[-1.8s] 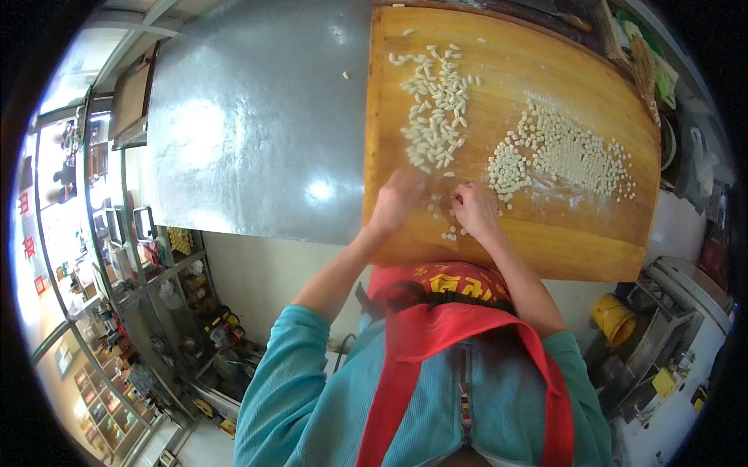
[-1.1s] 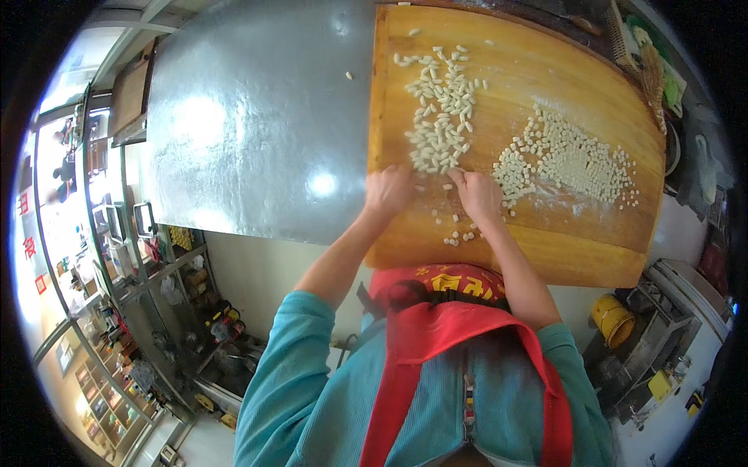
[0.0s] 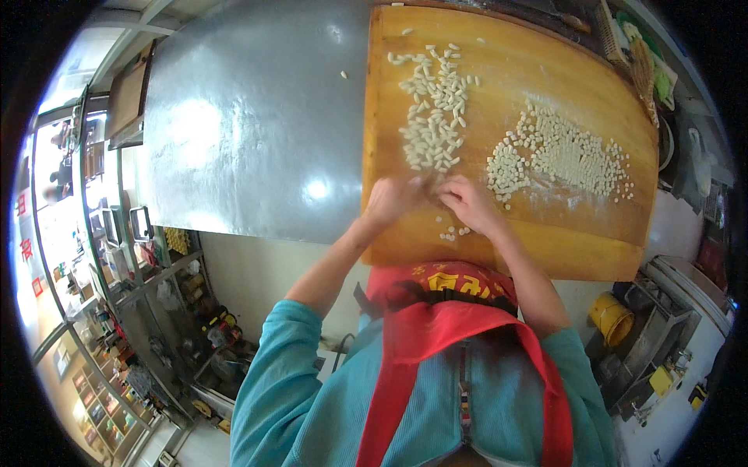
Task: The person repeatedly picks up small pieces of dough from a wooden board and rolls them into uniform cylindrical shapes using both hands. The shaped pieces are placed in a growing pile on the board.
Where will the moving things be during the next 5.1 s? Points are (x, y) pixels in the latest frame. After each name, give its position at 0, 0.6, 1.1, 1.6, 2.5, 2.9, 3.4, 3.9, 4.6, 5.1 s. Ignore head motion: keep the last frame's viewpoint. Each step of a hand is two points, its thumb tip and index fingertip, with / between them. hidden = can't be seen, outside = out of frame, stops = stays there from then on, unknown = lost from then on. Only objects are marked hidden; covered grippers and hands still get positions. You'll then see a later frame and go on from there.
left hand: (420, 194)/(419, 189) (418, 208)/(413, 204) (422, 192)/(422, 183) (422, 225)/(424, 215) (432, 222)/(431, 215) (421, 193)/(408, 193) (423, 239)/(427, 227) (419, 202)/(409, 201) (410, 217)/(410, 209) (405, 220)/(407, 211)
right hand: (444, 198)/(450, 197) (441, 214)/(452, 211) (439, 210)/(441, 209) (445, 215)/(454, 215) (457, 226)/(452, 221) (453, 231)/(444, 227) (446, 223)/(454, 221) (441, 205)/(453, 208) (449, 222)/(449, 221) (461, 193)/(472, 186)

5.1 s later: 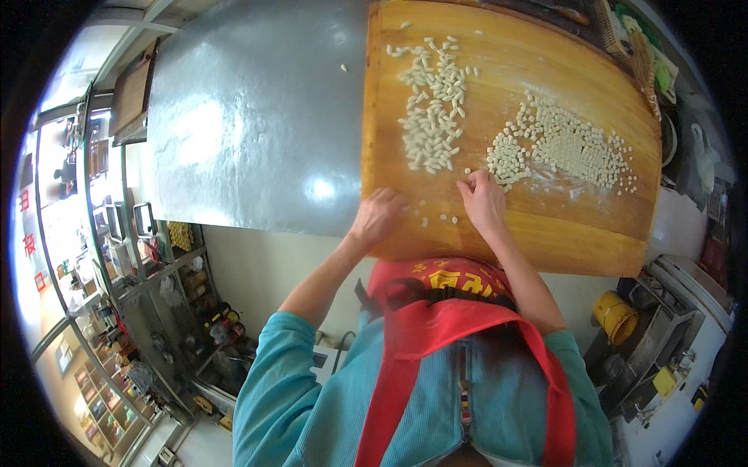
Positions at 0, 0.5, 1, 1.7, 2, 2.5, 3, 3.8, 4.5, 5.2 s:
left hand: (405, 210)/(407, 201) (410, 212)/(412, 201) (424, 226)/(426, 213) (410, 219)/(411, 208) (408, 214)/(405, 204) (410, 192)/(397, 192) (418, 199)/(421, 191) (423, 185)/(411, 184) (415, 213)/(406, 207) (428, 176)/(418, 171)
right hand: (461, 183)/(473, 176) (452, 207)/(456, 204) (446, 206)/(450, 202) (427, 194)/(430, 192) (447, 206)/(452, 205) (444, 188)/(462, 193) (457, 217)/(453, 208) (439, 188)/(449, 196) (445, 207)/(457, 207) (450, 182)/(453, 182)

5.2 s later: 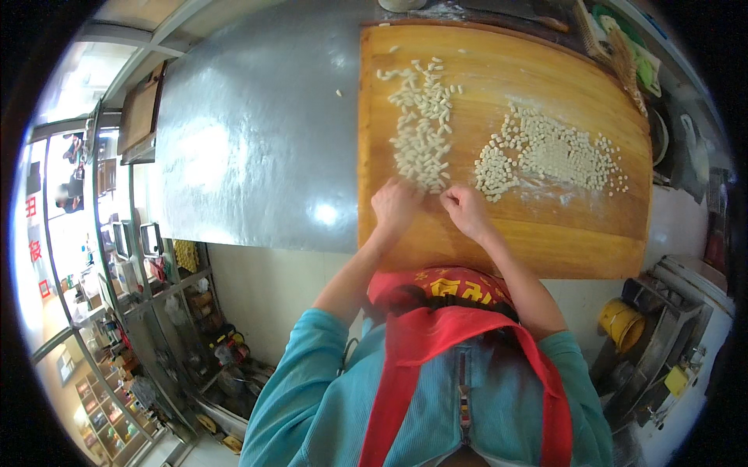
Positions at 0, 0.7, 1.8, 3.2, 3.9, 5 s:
left hand: (420, 192)/(411, 188) (427, 211)/(428, 205) (402, 215)/(403, 217) (442, 233)/(444, 228) (530, 238)/(531, 229) (451, 269)/(450, 262)
right hand: (441, 196)/(444, 196) (436, 199)/(429, 205) (413, 237)/(416, 244) (440, 222)/(438, 228) (614, 194)/(612, 194) (448, 241)/(452, 238)

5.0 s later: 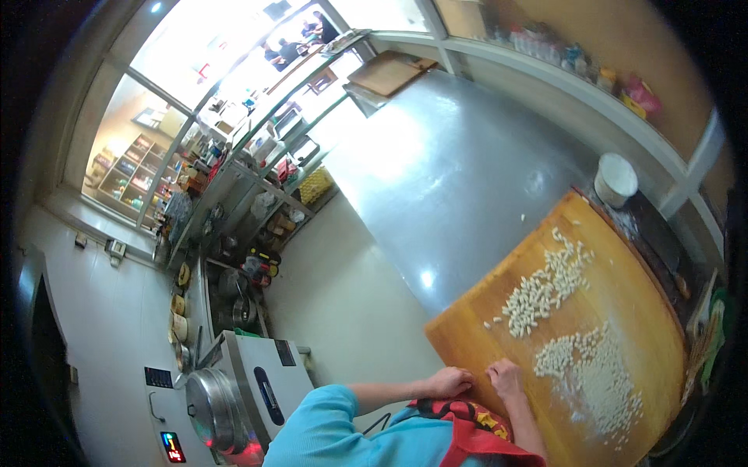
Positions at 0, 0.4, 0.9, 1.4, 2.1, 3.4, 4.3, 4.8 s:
small dough piece: hidden hidden hidden hidden hidden hidden (608, 306) (624, 292)
left hand: (469, 389)/(473, 386) (472, 378)/(475, 377) (469, 377)/(474, 375) (541, 338)/(547, 335) (603, 319)/(603, 314) (597, 323)/(603, 319) (607, 309)/(601, 301) (605, 329)/(606, 322)
right hand: (487, 372)/(491, 373) (494, 368)/(507, 370) (502, 351)/(500, 364) (566, 361)/(564, 363) (615, 336)/(615, 339) (614, 336)/(617, 341) (606, 341)/(607, 346) (611, 342)/(613, 342)

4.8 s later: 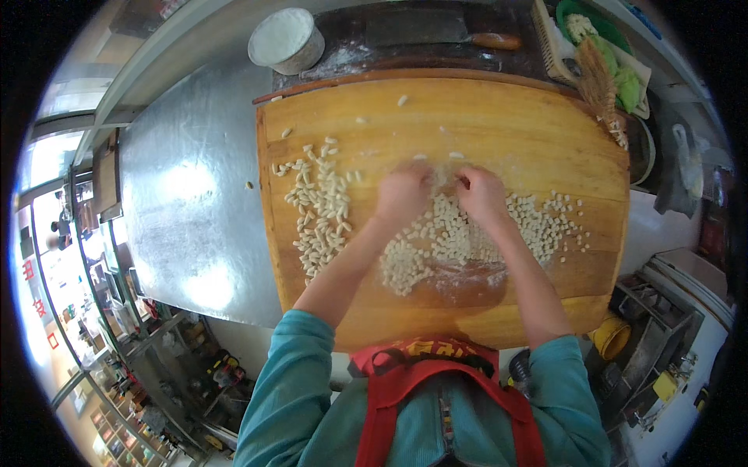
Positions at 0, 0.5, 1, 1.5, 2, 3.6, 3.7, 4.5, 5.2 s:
small dough piece: hidden hidden (418, 164) (396, 130) stops
left hand: (433, 181)/(428, 171) (415, 178)/(408, 172) (418, 161)/(416, 160) (425, 182)/(426, 172) (424, 179)/(420, 174) (414, 200)/(419, 190) (415, 198)/(419, 189) (414, 160)/(404, 157) (415, 197)/(413, 189)
right hand: (457, 183)/(459, 177) (452, 179)/(463, 179) (450, 168)/(454, 172) (445, 186)/(453, 182) (445, 152)/(460, 165) (447, 181)/(456, 183) (446, 179)/(457, 181) (443, 196)/(447, 192) (433, 182)/(445, 186)

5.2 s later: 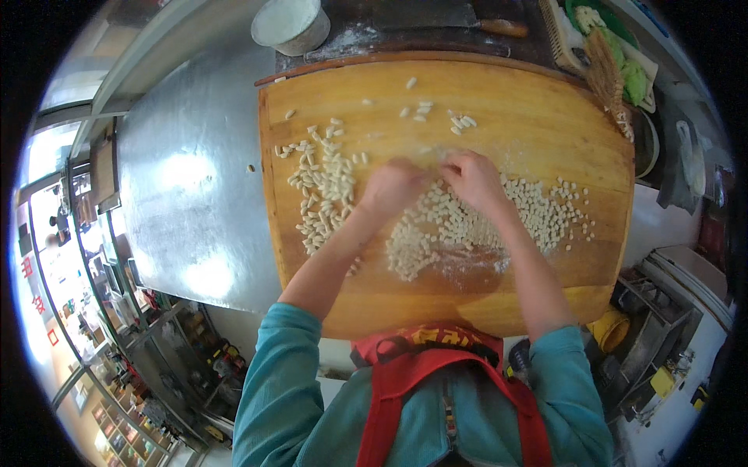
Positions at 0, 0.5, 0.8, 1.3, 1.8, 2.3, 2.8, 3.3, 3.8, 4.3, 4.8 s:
left hand: (422, 182)/(420, 174) (420, 153)/(406, 151) (428, 185)/(430, 177) (420, 176)/(410, 173) (414, 161)/(421, 152) (421, 184)/(421, 174) (420, 155)/(404, 154) (420, 193)/(427, 181) (420, 170)/(409, 168) (430, 191)/(429, 178) (416, 174)/(411, 174)
right hand: (440, 167)/(452, 171) (449, 179)/(449, 175) (455, 180)/(457, 174) (451, 165)/(469, 170) (448, 158)/(449, 154) (449, 181)/(456, 179) (444, 154)/(462, 162) (452, 190)/(454, 186) (446, 195)/(448, 190) (455, 178)/(457, 174) (445, 170)/(460, 172)

